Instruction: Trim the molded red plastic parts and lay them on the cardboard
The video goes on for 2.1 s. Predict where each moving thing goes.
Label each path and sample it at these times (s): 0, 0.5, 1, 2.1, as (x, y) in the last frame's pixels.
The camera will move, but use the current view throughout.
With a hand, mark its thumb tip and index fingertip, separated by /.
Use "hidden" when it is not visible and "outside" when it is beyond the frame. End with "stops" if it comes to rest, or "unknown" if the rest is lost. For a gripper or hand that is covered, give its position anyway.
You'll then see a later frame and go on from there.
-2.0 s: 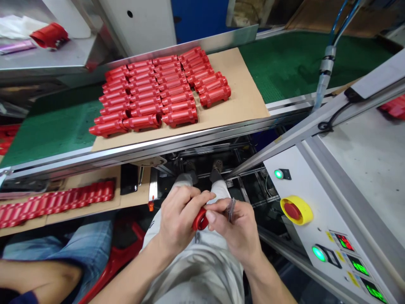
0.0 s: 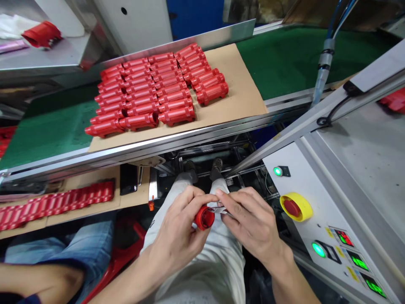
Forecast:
small metal trimming nippers: (219, 209) (221, 210) (256, 190) (239, 215)
red molded plastic tube: (204, 218) (205, 220) (195, 193) (166, 120)
left hand: (203, 215)/(221, 197) (204, 220)/(224, 197) (190, 198)/(207, 170) (202, 203)/(205, 201)
right hand: (227, 209)/(218, 190) (228, 209)/(219, 191) (240, 191)/(238, 180) (238, 211)/(237, 213)

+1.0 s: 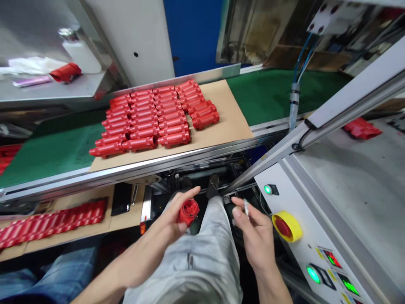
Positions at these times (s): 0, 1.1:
small metal trimming nippers: (246, 208) (236, 236)
red molded plastic tube: (189, 212) (165, 141)
left hand: (182, 217)/(199, 189) (196, 222)/(198, 220)
right hand: (231, 209)/(230, 198) (234, 231)/(234, 233)

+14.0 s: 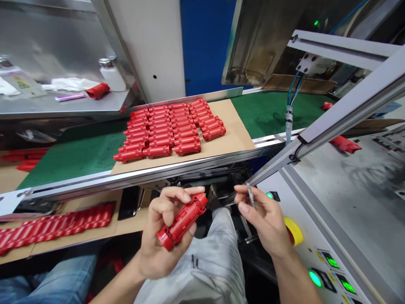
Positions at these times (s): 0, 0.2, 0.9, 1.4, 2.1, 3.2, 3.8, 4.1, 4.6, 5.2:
small metal trimming nippers: (251, 195) (243, 198) (221, 213) (214, 209) (214, 205) (213, 214) (211, 213) (235, 202) (216, 218) (211, 220)
red molded plastic tube: (183, 221) (179, 207) (200, 220) (198, 222) (198, 221) (197, 221) (196, 221) (193, 221) (195, 227) (196, 231)
left hand: (195, 219)/(173, 222) (187, 212)/(181, 201) (203, 224)/(208, 218) (202, 224)/(205, 225) (199, 225)/(198, 227) (195, 228)/(202, 221) (194, 229)/(201, 224) (191, 231)/(200, 224) (206, 228)/(202, 229) (203, 231)/(203, 229)
right hand: (241, 202)/(237, 189) (234, 206)/(228, 198) (208, 219)/(204, 211) (201, 217)/(200, 217) (197, 214)/(198, 213) (214, 212)/(206, 195) (212, 211)/(203, 198) (225, 199)/(219, 186) (217, 214)/(210, 196) (216, 217)/(210, 197)

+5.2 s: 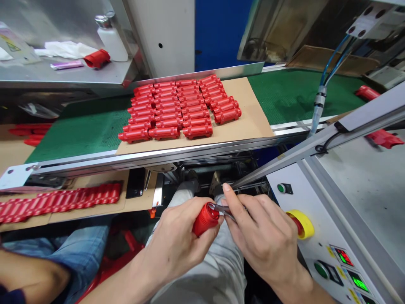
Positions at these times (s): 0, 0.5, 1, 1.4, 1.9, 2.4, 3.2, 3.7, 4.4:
small metal trimming nippers: (224, 210) (223, 209) (224, 206) (224, 206) (223, 205) (226, 204) (242, 191) (249, 212) (241, 212)
red molded plastic tube: (206, 219) (208, 219) (210, 219) (210, 218) (209, 217) (209, 217) (200, 211) (201, 203) (206, 216)
left hand: (214, 220)/(214, 218) (212, 221)/(218, 215) (213, 224)/(225, 203) (214, 222)/(227, 202) (212, 220)/(225, 204) (212, 222)/(226, 205) (201, 202)/(216, 196) (205, 209)/(186, 208) (210, 218)/(192, 234)
right hand: (229, 207)/(225, 186) (232, 206)/(228, 187) (236, 204)/(232, 185) (236, 204)/(231, 186) (231, 203)/(230, 184) (234, 203)/(232, 184) (229, 190)/(221, 187) (242, 209)/(237, 191) (240, 212)/(233, 191)

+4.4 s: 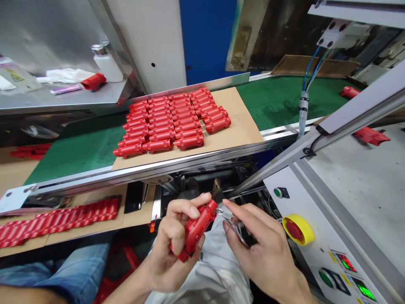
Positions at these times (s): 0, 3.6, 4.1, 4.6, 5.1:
small metal trimming nippers: (232, 222) hidden (218, 200) (184, 215) (191, 214)
red molded plastic tube: (197, 229) (214, 133) stops
red molded plastic tube: (351, 93) (284, 55) (149, 211) (142, 219) (173, 228)
left hand: (201, 230)/(183, 249) (279, 75)/(274, 71) (151, 186)/(174, 179) (148, 222)/(130, 218) (182, 219)/(166, 229)

